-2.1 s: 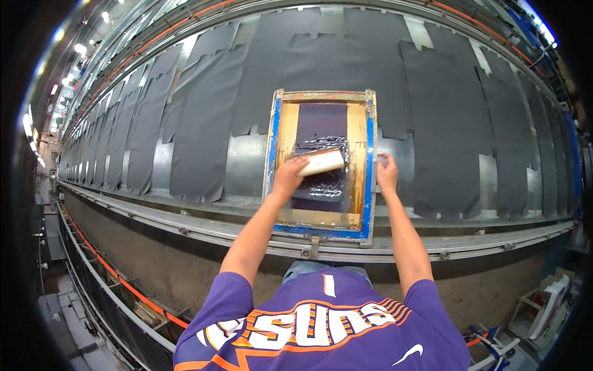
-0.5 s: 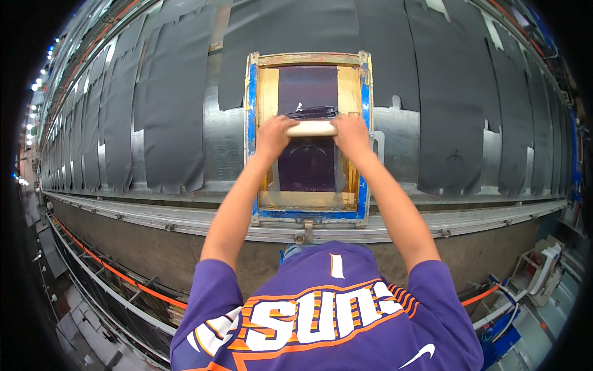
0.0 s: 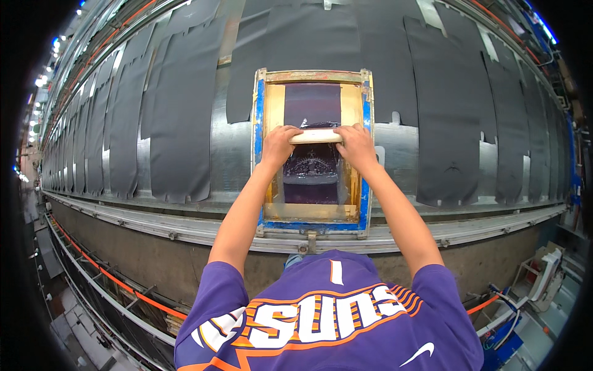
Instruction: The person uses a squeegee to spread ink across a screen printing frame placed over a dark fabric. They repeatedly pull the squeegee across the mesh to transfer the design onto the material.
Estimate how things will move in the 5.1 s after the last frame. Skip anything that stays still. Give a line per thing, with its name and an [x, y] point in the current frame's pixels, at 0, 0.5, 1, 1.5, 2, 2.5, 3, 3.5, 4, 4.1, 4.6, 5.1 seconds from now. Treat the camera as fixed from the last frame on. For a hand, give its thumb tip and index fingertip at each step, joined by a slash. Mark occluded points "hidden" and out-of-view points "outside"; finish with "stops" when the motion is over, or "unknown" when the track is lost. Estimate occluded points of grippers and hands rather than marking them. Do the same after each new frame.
wooden-handled squeegee: [316, 137] [311, 160] [312, 200] [204, 200] [196, 193] [197, 181] [199, 165] [196, 143] [178, 202] [160, 200] [140, 205] [134, 152]
screen printing frame with blue tape: [312, 151] [312, 151] [311, 151] [199, 152] [199, 156] [199, 154] [199, 154] [203, 151] [174, 153] [156, 154] [139, 161] [135, 162]
left hand: [290, 146]/[301, 137] [285, 168]/[298, 158] [287, 211]/[301, 196] [191, 208]/[196, 194] [181, 196]/[188, 187] [184, 181]/[190, 174] [183, 166]/[190, 160] [182, 153]/[187, 143] [168, 210]/[170, 198] [153, 208]/[154, 197] [134, 211]/[134, 201] [129, 158]/[132, 150]
right hand: [341, 151]/[337, 137] [359, 169]/[365, 159] [378, 136]/[378, 134] [255, 141]/[257, 139] [239, 148]/[246, 141] [212, 188]/[207, 176] [214, 171]/[209, 160] [243, 144]/[250, 138] [211, 135]/[215, 132] [188, 141]/[192, 138] [160, 152]/[165, 149] [140, 157]/[140, 147]

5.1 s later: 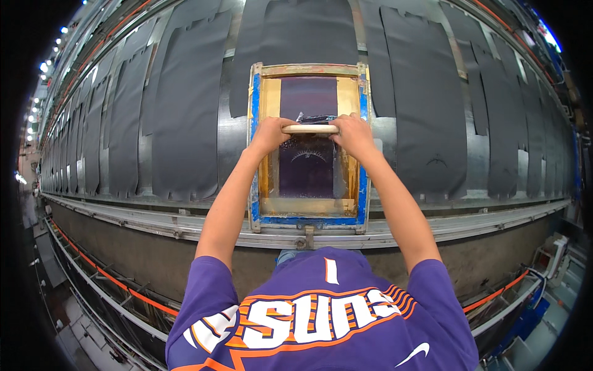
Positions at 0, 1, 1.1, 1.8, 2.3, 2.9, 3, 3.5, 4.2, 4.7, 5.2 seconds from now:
wooden-handled squeegee: [310, 130] [313, 174] [310, 162] [318, 199] [318, 201] [337, 141] [334, 155] [338, 144] [333, 148] [278, 200] [223, 202]
screen printing frame with blue tape: [309, 146] [309, 146] [309, 146] [312, 144] [315, 144] [333, 157] [333, 157] [333, 157] [329, 156] [277, 148] [231, 147]
left hand: [289, 138]/[299, 127] [288, 184]/[299, 173] [286, 167]/[295, 154] [297, 211]/[306, 196] [299, 212]/[306, 199] [315, 146]/[324, 133] [312, 158]/[322, 146] [316, 146]/[325, 137] [312, 154]/[322, 142] [259, 209]/[268, 195] [208, 206]/[214, 196]
right hand: [334, 140]/[335, 126] [344, 188]/[344, 174] [355, 164]/[361, 152] [379, 131]/[378, 130] [375, 146]/[373, 141] [357, 151]/[358, 139] [354, 165]/[353, 152] [357, 155]/[356, 144] [386, 157]/[387, 153] [342, 142]/[341, 140] [285, 144]/[287, 142]

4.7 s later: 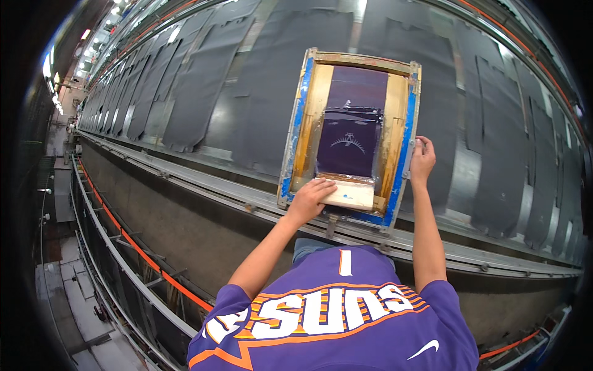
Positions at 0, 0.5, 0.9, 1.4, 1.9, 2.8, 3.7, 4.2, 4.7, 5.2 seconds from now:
wooden-handled squeegee: [346, 193] [279, 189] [299, 118] [296, 138] [291, 167] [287, 177] [298, 125] [294, 151] [289, 171] [299, 133]
screen printing frame with blue tape: [351, 137] [297, 132] [298, 132] [298, 132] [298, 132] [293, 129] [300, 134] stops
left hand: [322, 201]/[336, 186] [260, 192]/[271, 180] [281, 122]/[291, 115] [276, 137]/[286, 131] [272, 164]/[282, 159] [269, 185]/[278, 171] [279, 127]/[290, 120] [274, 151]/[284, 143] [270, 170]/[281, 163] [279, 142]/[288, 129]
right hand: [418, 140]/[416, 138] [358, 134]/[360, 134] [314, 124]/[319, 112] [316, 148]/[313, 134] [308, 181]/[308, 164] [356, 130]/[354, 128] [318, 132]/[323, 119] [315, 162]/[311, 146] [307, 188]/[308, 174] [358, 131]/[359, 130]

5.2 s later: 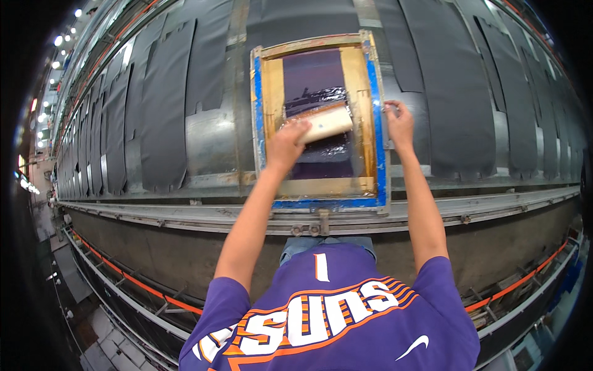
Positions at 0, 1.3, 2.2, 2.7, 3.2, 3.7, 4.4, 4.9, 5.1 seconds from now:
wooden-handled squeegee: [322, 124] [198, 198] [193, 149] [196, 174] [199, 165] [202, 190] [198, 183] [196, 158] [192, 165]
screen printing frame with blue tape: [320, 122] [197, 144] [196, 142] [196, 142] [206, 141] [194, 139] [204, 141] [194, 140] [194, 140]
left hand: [300, 142]/[309, 123] [188, 205]/[189, 193] [180, 153]/[185, 146] [184, 174]/[189, 165] [189, 177]/[190, 164] [193, 201]/[194, 188] [187, 188]/[191, 179] [184, 163]/[189, 154] [182, 167]/[186, 157]
right hand: [387, 105]/[386, 103] [239, 123]/[243, 119] [210, 153]/[202, 141] [212, 176]/[210, 162] [240, 117]/[245, 116] [243, 130]/[246, 126] [243, 128]/[248, 123] [211, 165]/[205, 152] [207, 169]/[200, 157]

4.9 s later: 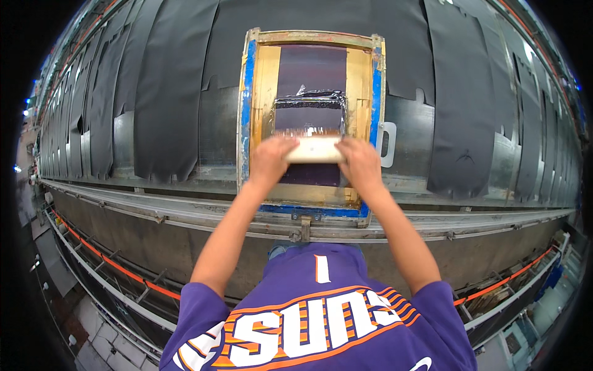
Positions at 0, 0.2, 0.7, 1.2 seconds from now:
wooden-handled squeegee: [313, 148] [314, 159] [313, 170] [315, 126]
left hand: [283, 152]/[297, 140] [283, 158]/[296, 146] [281, 172]/[297, 160] [285, 141]/[297, 125]
right hand: [342, 160]/[338, 142] [344, 168]/[338, 151] [345, 182]/[340, 166] [389, 117]/[390, 115]

